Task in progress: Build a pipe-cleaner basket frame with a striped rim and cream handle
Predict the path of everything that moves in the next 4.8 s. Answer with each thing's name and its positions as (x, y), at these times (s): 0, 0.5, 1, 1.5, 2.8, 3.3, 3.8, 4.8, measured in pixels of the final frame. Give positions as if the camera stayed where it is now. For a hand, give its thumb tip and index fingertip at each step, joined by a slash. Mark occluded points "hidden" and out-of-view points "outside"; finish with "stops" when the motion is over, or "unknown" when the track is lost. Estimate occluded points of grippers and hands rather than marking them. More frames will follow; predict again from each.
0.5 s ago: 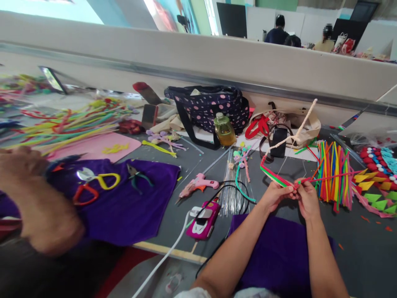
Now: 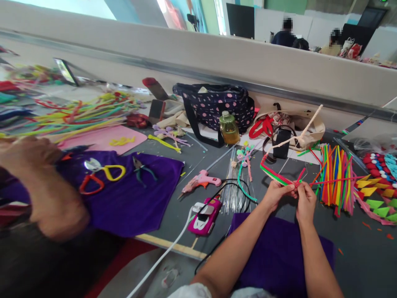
left hand: (295, 186)/(296, 186) (293, 185)/(294, 185) (295, 184)/(296, 183) (294, 183)/(294, 182) (297, 190)/(298, 189) (293, 182)/(292, 180) (295, 187)/(295, 188) (290, 182)/(291, 179)
right hand: (300, 184)/(295, 184) (295, 187)/(294, 181) (295, 181)/(298, 172) (292, 183)/(289, 181) (299, 184)/(300, 183) (304, 181)/(304, 179) (296, 181)/(296, 177) (297, 180)/(297, 181)

